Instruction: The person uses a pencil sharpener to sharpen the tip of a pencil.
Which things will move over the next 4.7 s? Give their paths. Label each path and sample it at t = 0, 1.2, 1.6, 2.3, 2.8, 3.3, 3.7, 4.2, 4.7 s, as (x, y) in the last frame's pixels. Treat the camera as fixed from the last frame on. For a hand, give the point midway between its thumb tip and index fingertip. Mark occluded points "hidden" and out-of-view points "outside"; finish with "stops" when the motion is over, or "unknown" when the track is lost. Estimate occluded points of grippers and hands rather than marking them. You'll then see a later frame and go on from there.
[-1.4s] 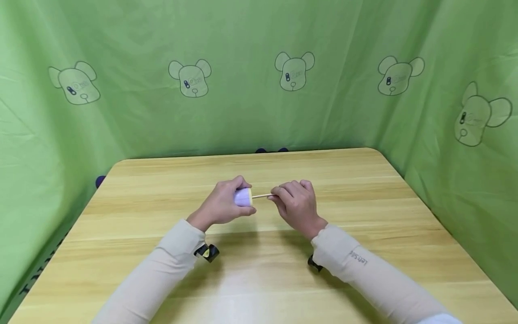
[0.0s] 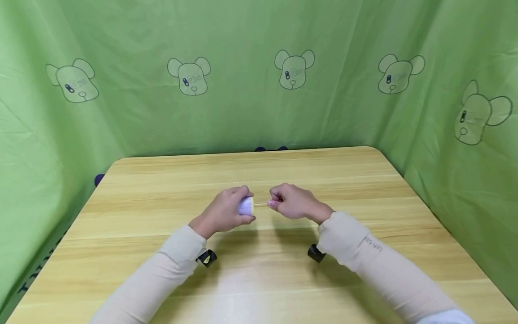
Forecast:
purple pencil sharpener with yellow lid: (245, 206) (242, 199) (244, 201) (248, 206) (243, 195) (245, 197) (244, 199) (246, 208) (242, 195)
yellow pencil: (267, 204) (268, 199) (268, 200) (268, 203) (270, 193) (270, 196) (269, 199) (268, 207) (267, 190)
right hand: (286, 204) (284, 195) (285, 201) (287, 205) (285, 190) (284, 193) (282, 195) (283, 209) (279, 191)

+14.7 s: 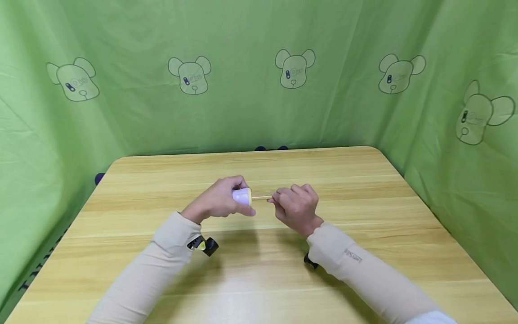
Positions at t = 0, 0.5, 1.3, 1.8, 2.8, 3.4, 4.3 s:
purple pencil sharpener with yellow lid: (241, 196) (242, 200) (240, 196) (237, 196) (248, 206) (241, 196) (242, 200)

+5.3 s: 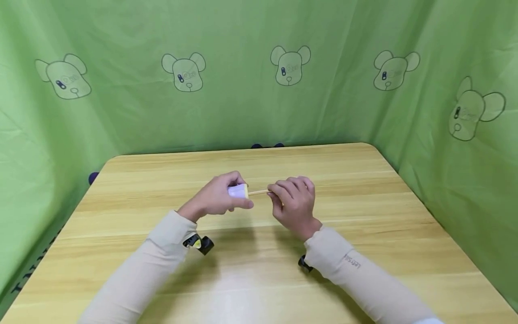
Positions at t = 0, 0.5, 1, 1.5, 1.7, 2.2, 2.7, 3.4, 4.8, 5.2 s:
purple pencil sharpener with yellow lid: (237, 192) (240, 194) (237, 196) (237, 193) (236, 191) (238, 196) (238, 197) (241, 195) (240, 200) (249, 204)
yellow pencil: (265, 191) (267, 194) (261, 197) (263, 192) (263, 190) (265, 199) (262, 201) (268, 194) (264, 199) (269, 202)
left hand: (260, 197) (262, 200) (258, 204) (258, 198) (259, 196) (260, 202) (260, 205) (264, 201) (263, 206) (268, 205)
right hand: (281, 186) (282, 190) (276, 197) (274, 193) (278, 184) (282, 194) (278, 200) (279, 195) (280, 199) (285, 203)

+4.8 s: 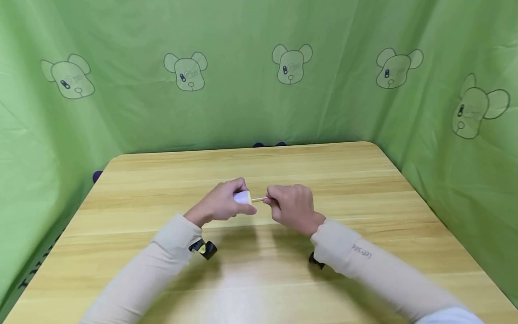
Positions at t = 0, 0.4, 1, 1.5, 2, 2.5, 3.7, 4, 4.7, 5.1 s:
purple pencil sharpener with yellow lid: (241, 198) (250, 203) (240, 191) (242, 195) (250, 205) (239, 189) (245, 200) (242, 193) (237, 194) (237, 196)
right hand: (281, 197) (286, 201) (280, 192) (284, 194) (288, 205) (279, 186) (282, 203) (278, 191) (275, 190) (278, 195)

